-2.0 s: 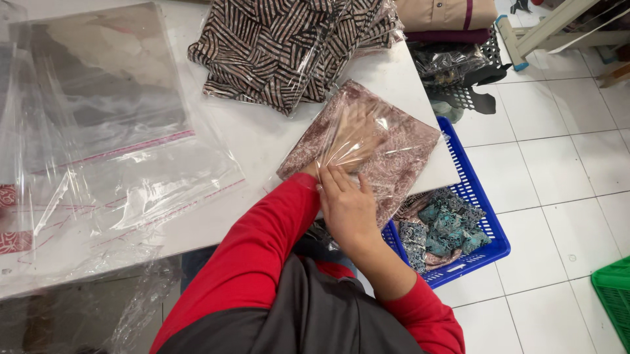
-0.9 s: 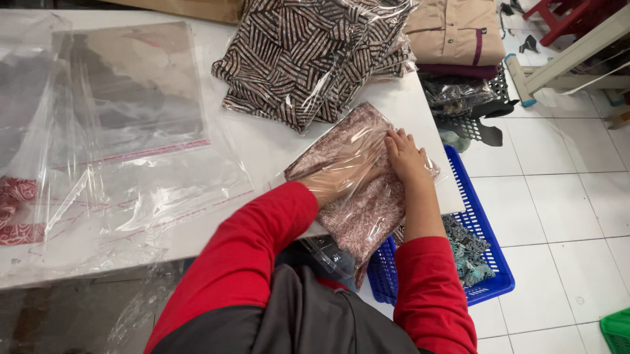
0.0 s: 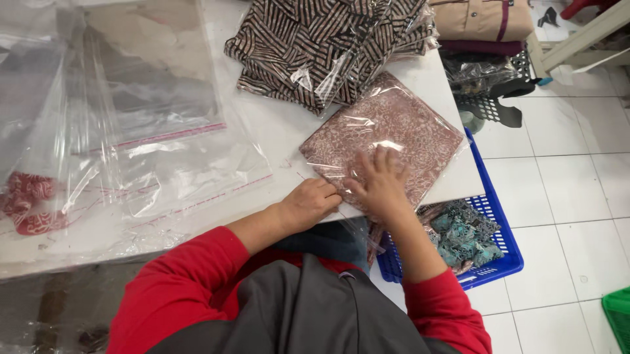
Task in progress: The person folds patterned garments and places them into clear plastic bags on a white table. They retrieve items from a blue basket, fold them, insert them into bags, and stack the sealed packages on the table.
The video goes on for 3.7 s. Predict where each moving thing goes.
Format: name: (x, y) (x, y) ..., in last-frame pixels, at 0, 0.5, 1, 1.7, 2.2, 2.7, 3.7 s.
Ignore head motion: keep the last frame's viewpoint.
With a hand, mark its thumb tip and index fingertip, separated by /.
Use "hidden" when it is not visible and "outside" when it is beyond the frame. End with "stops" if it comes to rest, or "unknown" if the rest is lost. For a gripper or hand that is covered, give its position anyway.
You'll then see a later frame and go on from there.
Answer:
pink patterned garment in clear bag: (384, 146) (382, 136) (378, 138) (382, 136) (383, 134) (377, 153) outside
left hand: (333, 211)/(337, 205) (320, 205)/(327, 195) (317, 199)/(325, 195) (313, 215)/(317, 214) (293, 183)/(304, 167) (303, 170)/(300, 166) (306, 163)/(299, 159)
right hand: (347, 177)/(362, 144) (343, 181)/(353, 146) (343, 181)/(353, 146) (343, 181)/(351, 146) (367, 226)/(374, 186) (418, 221)/(416, 217) outside

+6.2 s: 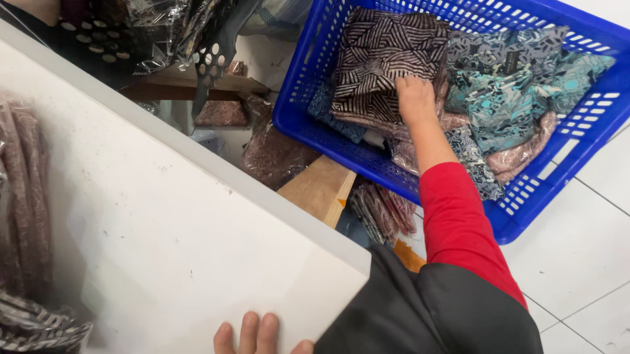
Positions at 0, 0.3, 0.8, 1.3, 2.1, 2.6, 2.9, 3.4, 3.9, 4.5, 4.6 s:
black and beige striped garment: (390, 67) (383, 97) outside outside outside outside outside stops
right hand: (402, 87)/(397, 81) (410, 95)/(411, 94) outside unknown

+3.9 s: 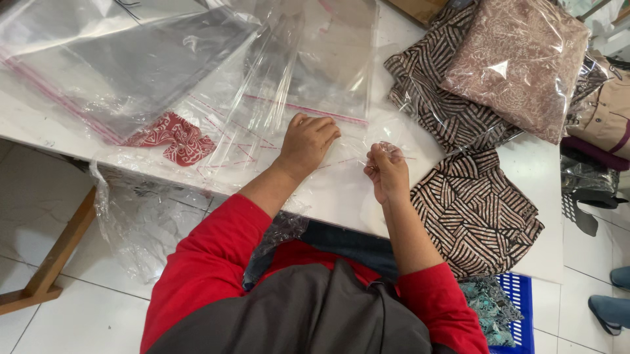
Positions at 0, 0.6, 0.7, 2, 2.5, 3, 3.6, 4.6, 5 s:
black and beige striped garment: (474, 214) (474, 214) (474, 214) (479, 214) (463, 216) (458, 201) (453, 161) (360, 203) (359, 211)
clear plastic bag: (346, 110) (356, 100) (356, 94) (380, 139) (380, 139) (380, 139) (380, 139) (362, 137) (369, 138)
left hand: (338, 133)/(334, 133) (340, 123)/(338, 119) (332, 116)/(331, 112) (465, 159)/(456, 152) (463, 164)/(458, 144) (497, 197)/(463, 185) (446, 186)/(441, 172) (373, 214)/(370, 213) (375, 225)/(374, 219)
right hand: (376, 146)/(378, 147) (380, 144)/(386, 148) (378, 149)/(385, 148) (488, 269)/(487, 258) (497, 265)/(493, 254) (448, 216)/(458, 204) (436, 193)/(440, 185) (416, 152)/(416, 149) (412, 158)/(417, 141)

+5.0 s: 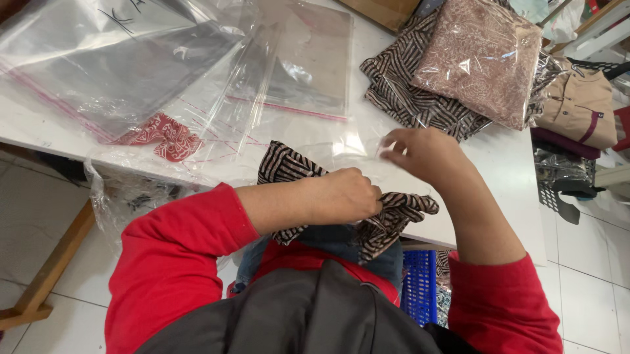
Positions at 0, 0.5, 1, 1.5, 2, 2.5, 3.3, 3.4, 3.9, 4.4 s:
black and beige striped garment: (345, 202) (374, 206) (325, 172) (330, 171) (308, 156) (305, 157) (326, 173) stops
clear plastic bag: (349, 133) (367, 109) (368, 93) (359, 92) (356, 85) (361, 90) (385, 126) (387, 126) stops
left hand: (360, 212)/(359, 207) (344, 198)/(348, 190) (338, 161)/(335, 155) (347, 158)/(347, 153) (323, 115)/(327, 114) (352, 137)/(354, 134) (379, 178)/(385, 167) (380, 178)/(385, 166) (383, 179)/(388, 168) (384, 181)/(389, 172)
right hand: (389, 149)/(393, 133) (427, 107)/(424, 96) (369, 120)/(370, 108) (367, 111)/(365, 96) (350, 108)/(350, 95) (350, 125)/(350, 112) (333, 157)/(340, 134) (332, 159)/(338, 133) (340, 142)/(336, 138) (332, 138)/(329, 132)

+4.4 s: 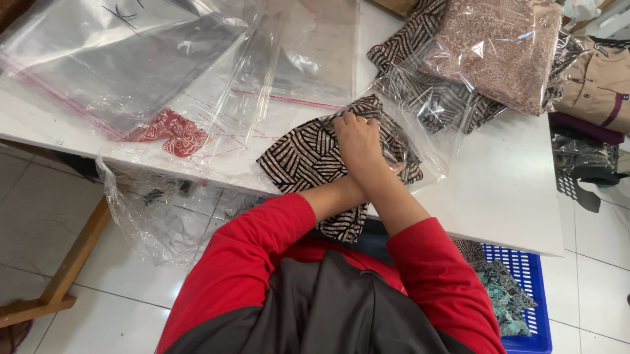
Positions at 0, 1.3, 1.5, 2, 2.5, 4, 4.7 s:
clear plastic bag: (402, 113) (401, 112) (405, 109) (396, 118) (404, 120) (413, 121) (401, 127)
left hand: (397, 175)/(402, 165) (365, 151)/(374, 127) (360, 137)/(371, 113) (367, 168)/(378, 147) (389, 163)/(395, 153) (403, 172)/(423, 153) (389, 185)/(402, 160)
right hand: (342, 132)/(339, 126) (331, 147)/(323, 134) (329, 145)/(322, 134) (353, 184)/(352, 166) (375, 177)/(372, 164) (369, 177)/(369, 163) (426, 180)/(450, 170)

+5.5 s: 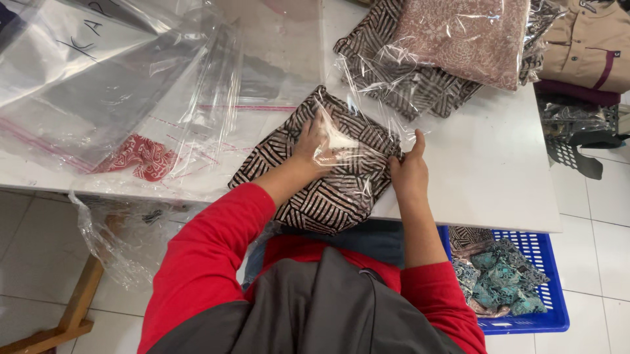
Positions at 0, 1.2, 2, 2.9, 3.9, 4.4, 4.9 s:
black and beige striped garment: (318, 162) (286, 137) (281, 135) (290, 116) (282, 23) (285, 29) (279, 107)
clear plastic bag: (366, 108) (284, 67) (272, 66) (283, 77) (280, 34) (302, 22) (278, 105)
left hand: (345, 152)/(336, 122) (237, 108)/(220, 92) (229, 125)/(220, 105) (225, 145)/(223, 137) outside outside (127, 67)/(137, 67)
right hand: (392, 159)/(424, 131) (350, 113)/(375, 82) (344, 139)/(348, 122) (356, 152)/(355, 150) outside outside (520, 20)/(508, 11)

